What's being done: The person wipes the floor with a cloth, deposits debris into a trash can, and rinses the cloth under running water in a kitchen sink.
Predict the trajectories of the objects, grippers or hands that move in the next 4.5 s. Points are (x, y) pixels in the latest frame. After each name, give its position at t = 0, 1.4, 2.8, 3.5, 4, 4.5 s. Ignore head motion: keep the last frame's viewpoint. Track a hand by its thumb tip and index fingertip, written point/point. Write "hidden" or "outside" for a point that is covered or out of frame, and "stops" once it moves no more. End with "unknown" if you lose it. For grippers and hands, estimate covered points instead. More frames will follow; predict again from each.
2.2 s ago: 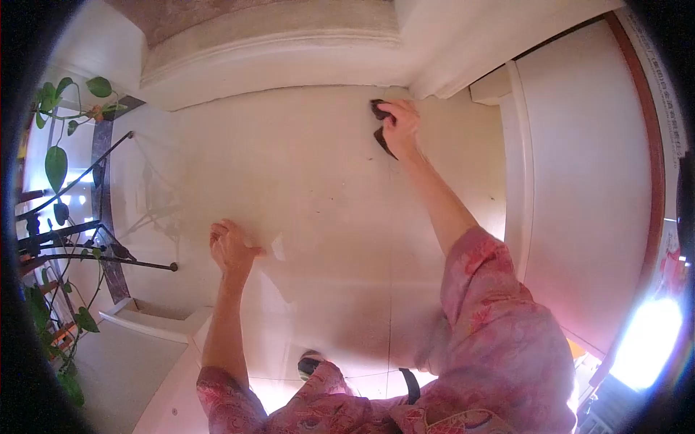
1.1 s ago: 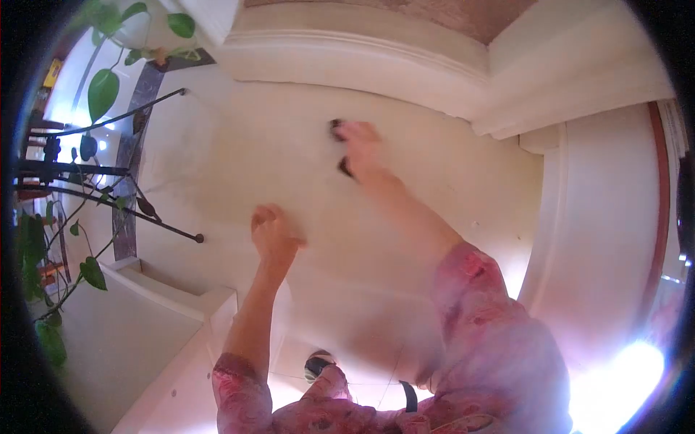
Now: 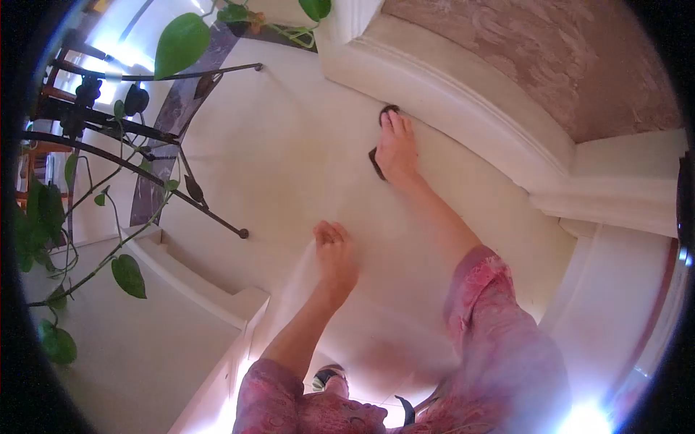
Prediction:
dark cleaning cloth: (386, 139) (342, 157) (318, 132) (292, 182) (245, 128) (315, 259)
left hand: (351, 261)/(331, 225) (351, 247)/(339, 224) (354, 260)/(339, 225) (351, 255)/(337, 228) (344, 246)/(336, 234) (351, 304)/(352, 287)
right hand: (385, 140)/(387, 115) (338, 163)/(337, 140) (314, 135)/(300, 123) (291, 172)/(274, 165) (239, 121)/(226, 110) (330, 252)/(310, 259)

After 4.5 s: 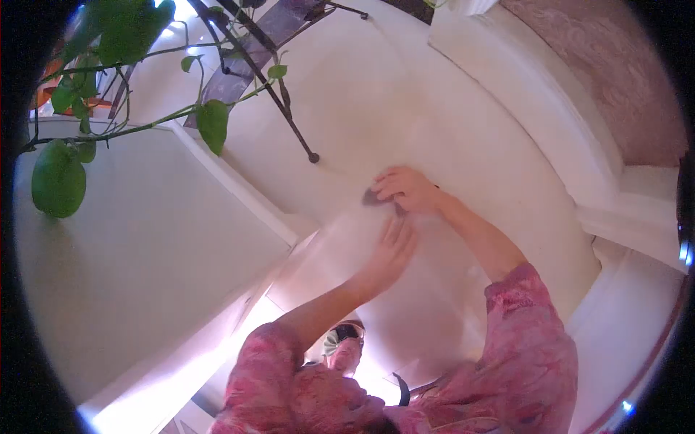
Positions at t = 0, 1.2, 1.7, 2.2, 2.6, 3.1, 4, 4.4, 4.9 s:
dark cleaning cloth: (386, 197) (378, 138) (366, 240) (370, 250) (360, 220) (358, 212) (354, 211) (357, 215) (359, 151)
left hand: (406, 253)/(413, 234) (370, 298)/(368, 284) (365, 311)/(363, 296) (359, 313)/(357, 300) (361, 312)/(361, 298) (365, 311)/(365, 295) (362, 314)/(362, 295) (357, 313)/(355, 295) (353, 316)/(352, 300)
right hand: (402, 194)/(381, 195) (384, 142)/(375, 127) (372, 234)/(356, 231) (370, 261)/(360, 262) (341, 223)/(341, 215) (339, 213)/(340, 206) (336, 213)/(337, 206) (342, 217)/(343, 209) (343, 153)/(355, 133)

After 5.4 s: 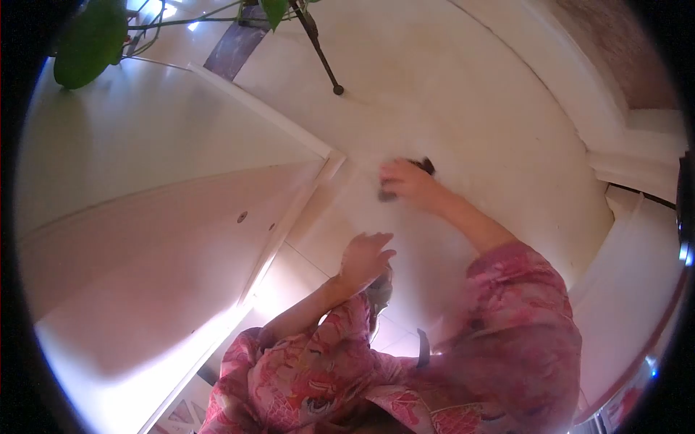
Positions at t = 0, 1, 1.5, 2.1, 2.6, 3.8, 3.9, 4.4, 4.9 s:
dark cleaning cloth: (402, 179) (374, 144) (395, 163) (413, 164) (466, 98) (416, 90) (416, 63) (419, 90) (435, 101)
left hand: (392, 253)/(389, 236) (394, 256)/(393, 238) (390, 249)/(388, 231) (379, 188)/(377, 177) (380, 169)/(376, 159) (378, 183)/(378, 175) (375, 179)/(376, 171) (373, 174)/(373, 167) (374, 186)/(373, 178)
right hand: (397, 192)/(389, 189) (362, 154)/(355, 146) (384, 164)/(378, 157) (393, 180)/(389, 175) (456, 92)/(453, 84) (406, 94)/(402, 87) (400, 65)/(396, 58) (407, 88)/(401, 81) (436, 100)/(431, 92)

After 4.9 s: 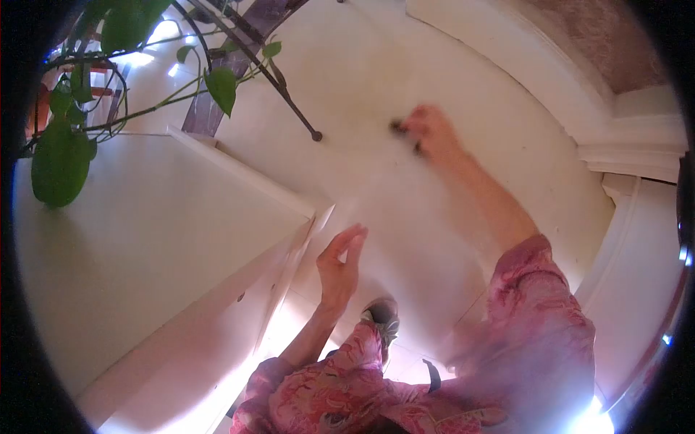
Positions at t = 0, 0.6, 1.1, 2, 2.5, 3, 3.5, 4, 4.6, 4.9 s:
dark cleaning cloth: (410, 135) (443, 245) (562, 170) (577, 201) (548, 204) (528, 177) (580, 184) (568, 191) (577, 195) (578, 196)
left hand: (359, 238)/(358, 228) (389, 236)/(385, 224) (409, 223)/(404, 213) (419, 215)/(410, 207) (392, 196)/(394, 208) (383, 193)/(379, 213) (382, 192)/(382, 212) (382, 192)/(378, 210) stops
right hand: (412, 132)/(405, 125) (436, 251)/(430, 245) (569, 161)/(572, 157) (579, 197)/(583, 193) (551, 197)/(553, 194) (519, 175)/(516, 169) (579, 176)/(581, 173) (564, 188)/(566, 183) (572, 190)/(575, 184) (576, 190)/(575, 185)

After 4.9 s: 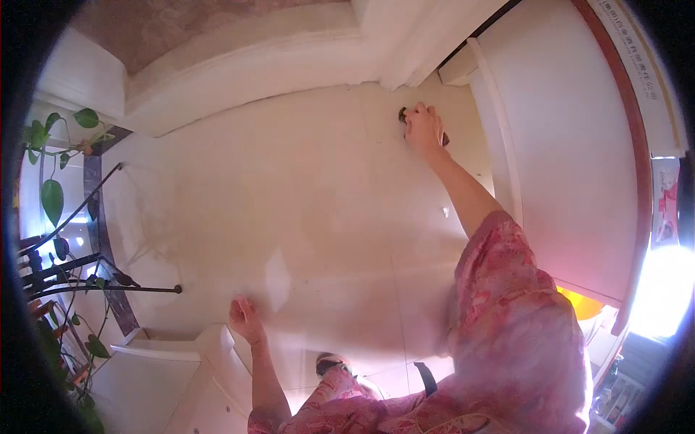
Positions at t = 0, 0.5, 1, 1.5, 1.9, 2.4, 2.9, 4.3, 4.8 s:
dark cleaning cloth: (418, 124) (433, 131) (434, 138) (362, 149) (361, 137) (344, 118) (283, 166) (287, 156) (280, 161)
right hand: (410, 121)/(406, 118) (430, 125)/(429, 120) (431, 132)/(429, 127) (352, 153)/(347, 148) (361, 131)/(359, 124) (342, 114)/(337, 108) (274, 178)/(268, 173) (277, 161)/(273, 159) (277, 155)/(272, 150)

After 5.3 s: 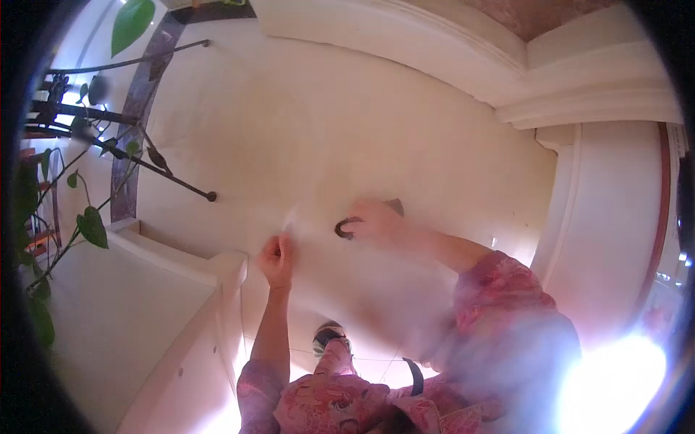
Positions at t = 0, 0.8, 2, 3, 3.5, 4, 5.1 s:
dark cleaning cloth: (366, 219) (380, 207) (519, 214) (430, 232) (498, 209) (513, 180) (469, 264)
left hand: (283, 237)/(286, 252) (285, 234)/(289, 251) (297, 184)/(292, 192) (295, 185)/(291, 192) (302, 184)/(298, 188) (302, 182)/(295, 190) (294, 185)/(288, 188)
right hand: (357, 220)/(348, 214) (382, 208)/(376, 202) (525, 206)/(528, 203) (420, 234)/(418, 226) (500, 208)/(510, 199) (498, 183)/(506, 170) (459, 262)/(474, 265)

